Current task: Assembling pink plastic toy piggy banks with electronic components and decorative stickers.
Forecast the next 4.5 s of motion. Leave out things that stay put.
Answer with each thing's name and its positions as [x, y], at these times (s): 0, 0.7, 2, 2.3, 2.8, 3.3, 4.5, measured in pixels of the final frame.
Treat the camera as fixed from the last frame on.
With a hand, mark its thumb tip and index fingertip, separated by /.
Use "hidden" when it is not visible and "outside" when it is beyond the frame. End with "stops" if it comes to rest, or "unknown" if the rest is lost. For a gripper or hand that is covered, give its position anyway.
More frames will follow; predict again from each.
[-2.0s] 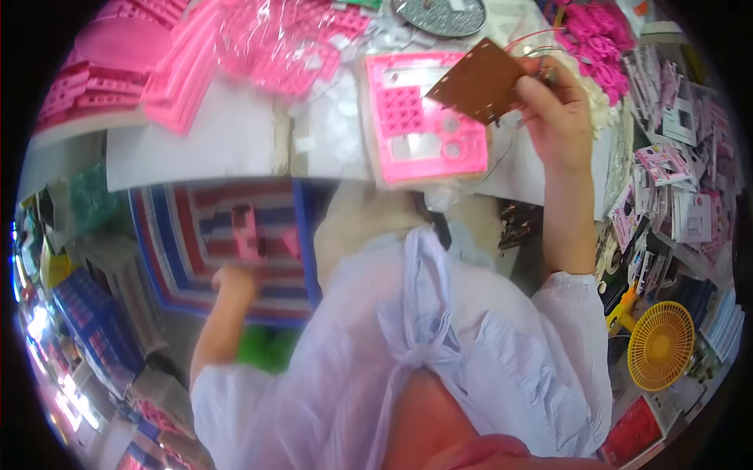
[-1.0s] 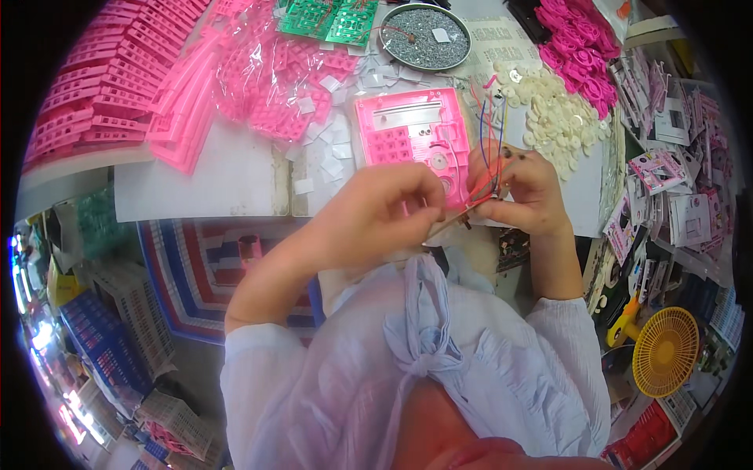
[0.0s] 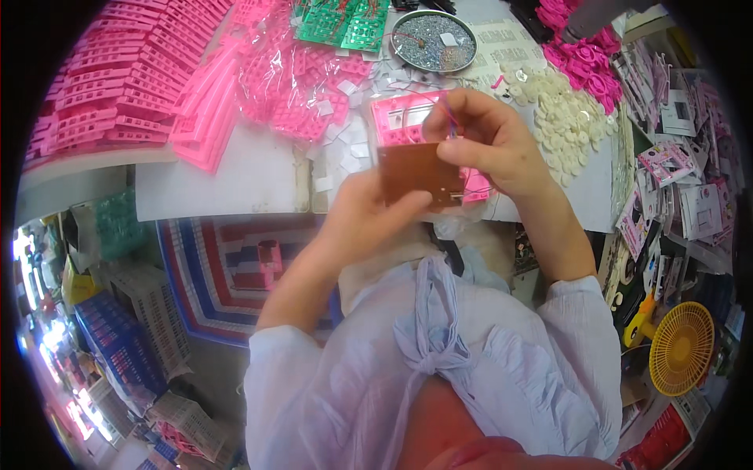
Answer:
brown and green circuit board with wires: [420, 174] [374, 148] [347, 153] [355, 165] [388, 219] [409, 195] [412, 145]
left hand: [414, 192]/[416, 156] [374, 170]/[378, 148] [343, 172]/[363, 140] [354, 181]/[385, 160] [399, 235]/[407, 229] [403, 214]/[420, 192] [373, 244]/[376, 213]
right hand: [450, 155]/[434, 119] [476, 178]/[468, 149] [460, 156]/[448, 171] [416, 151]/[413, 172] [566, 209]/[573, 182] [488, 204]/[482, 173] [421, 143]/[412, 125]

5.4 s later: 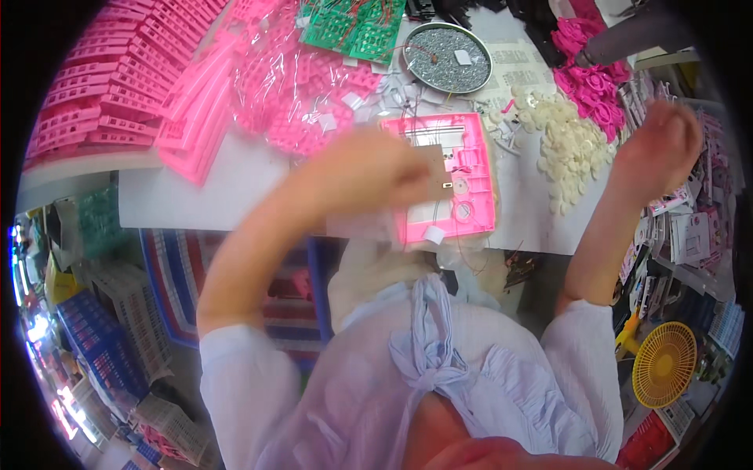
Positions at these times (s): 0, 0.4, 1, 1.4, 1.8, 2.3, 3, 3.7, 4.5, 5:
gray electric screwdriver: [635, 34] [606, 36] [623, 166] [604, 213] [577, 165] [527, 124] [581, 162] [601, 150] [534, 163] [514, 182]
left hand: [412, 190]/[408, 172] [448, 65]/[443, 63] [453, 192]/[454, 183] [441, 220]/[444, 211] [403, 179]/[406, 180] [417, 196]/[414, 189] [435, 190]/[435, 184] [455, 179]/[447, 173] [438, 57]/[433, 55] [416, 131]/[412, 120]
right hand: [639, 97]/[640, 77] [562, 26]/[560, 11] [585, 162]/[587, 116] [584, 248]/[590, 192] [503, 165]/[512, 131] [439, 130]/[451, 117] [535, 172]/[531, 124] [581, 157]/[567, 113] [444, 180]/[456, 154] [416, 204]/[434, 181]

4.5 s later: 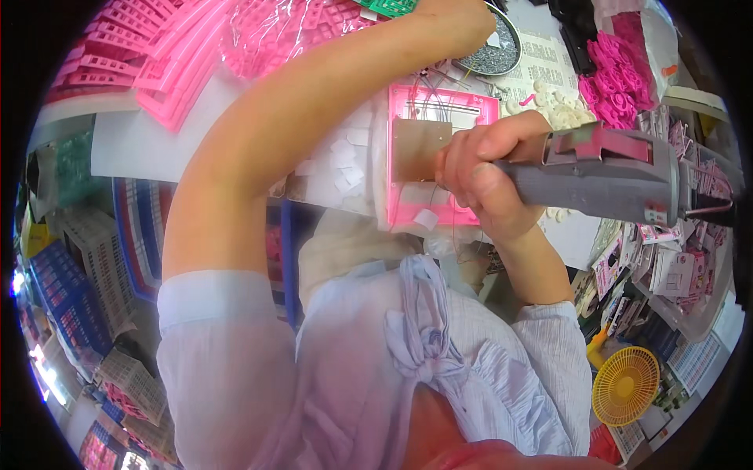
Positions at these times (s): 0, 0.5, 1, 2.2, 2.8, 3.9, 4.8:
gray electric screwdriver: [571, 176] [549, 189] [594, 183] [610, 33] stops
left hand: [471, 32]/[465, 30] [437, 103]/[436, 90] [411, 182]/[408, 174] [416, 166]/[425, 149] [417, 186]/[417, 175] [412, 186]/[411, 176] [417, 173]/[421, 168]
right hand: [469, 168]/[488, 141] [430, 188]/[456, 166] [502, 190]/[515, 127] [433, 180]/[419, 116] [437, 171]/[433, 168] [438, 171]/[436, 166] [429, 200]/[432, 189]

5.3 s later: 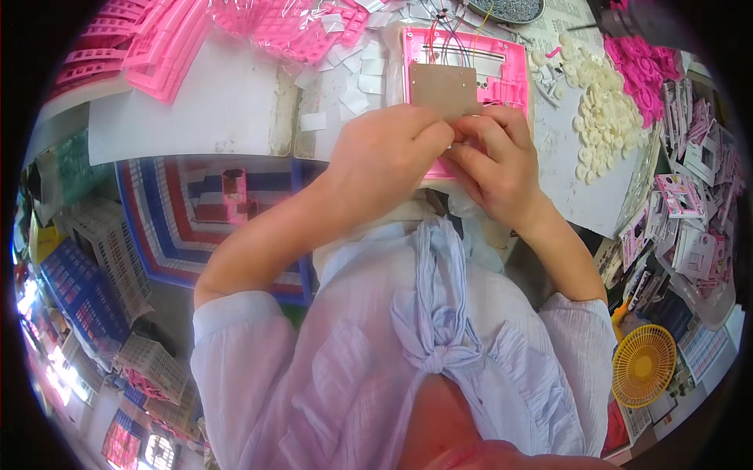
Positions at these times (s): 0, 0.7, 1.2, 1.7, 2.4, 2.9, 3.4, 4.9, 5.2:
left hand: [431, 149]/[443, 138] [426, 141]/[439, 129] [363, 76]/[352, 48] [391, 138]/[385, 143] [448, 172]/[458, 162] [472, 159]/[476, 152] [483, 167]/[505, 148] [446, 41]/[430, 12] [443, 20]/[445, 5]
right hand: [454, 160]/[454, 145] [448, 158]/[448, 145] [451, 171]/[449, 156] [444, 170]/[435, 140] [483, 163]/[486, 140] [448, 228]/[448, 212] [501, 195]/[501, 182] [484, 46]/[483, 53] [435, 109]/[435, 77]

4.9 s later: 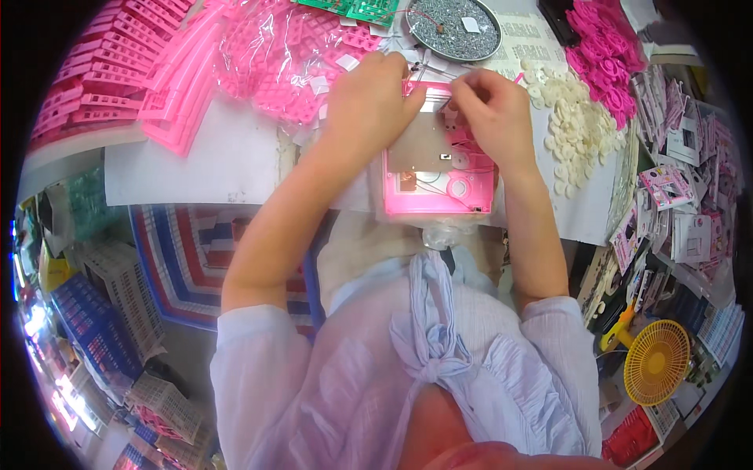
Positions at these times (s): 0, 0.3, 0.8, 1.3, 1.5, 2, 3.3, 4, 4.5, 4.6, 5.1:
left hand: [418, 89]/[402, 64] [411, 72]/[412, 57] [417, 80]/[413, 74] [423, 99]/[421, 94] [429, 101]/[424, 97] [440, 131]/[443, 119] [436, 107]/[435, 99] [401, 52]/[379, 48] [425, 101]/[425, 85] [423, 104]/[422, 92] [417, 124]/[420, 118]
right hand: [451, 89]/[452, 95] [414, 153]/[410, 125] [448, 143]/[432, 114] [460, 110]/[455, 98] [463, 144]/[461, 136] [470, 150]/[467, 136] [466, 148]/[463, 138] [463, 153]/[451, 125] [432, 97]/[442, 93] [439, 103]/[447, 95] [467, 11]/[463, 10]

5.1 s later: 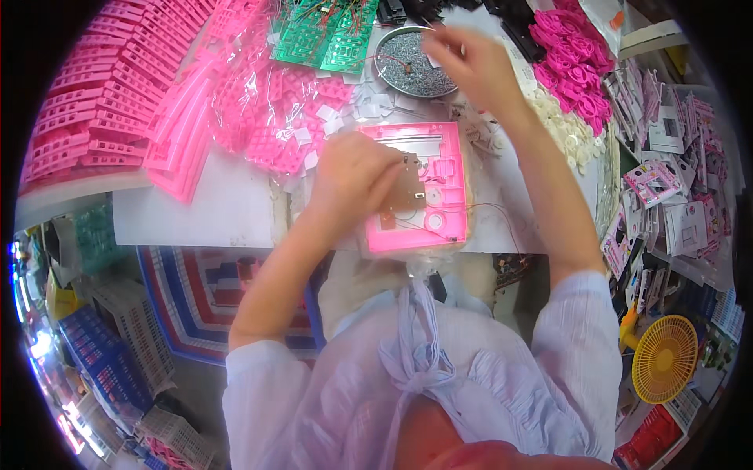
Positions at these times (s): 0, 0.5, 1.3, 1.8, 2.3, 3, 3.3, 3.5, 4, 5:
black plastic slot piece: hidden [490, 57] [420, 170] [432, 180] [415, 179] [403, 177] [402, 179] [400, 181] [403, 186] [406, 178]
left hand: [397, 164]/[398, 159] [384, 162]/[383, 155] [388, 163]/[390, 154] [379, 158]/[380, 147] [393, 162]/[395, 154] [384, 178]/[391, 166] [395, 161]/[391, 155] [398, 162]/[393, 156] [396, 164]/[391, 156] [387, 166]/[385, 159]
right hand: [435, 48]/[433, 47] [489, 60]/[474, 42] [409, 190]/[401, 137] [456, 167]/[444, 144] [431, 191]/[415, 146] [423, 194]/[415, 170] [425, 192]/[411, 169] [425, 194]/[414, 170] [430, 196]/[421, 171] [421, 195]/[412, 157]

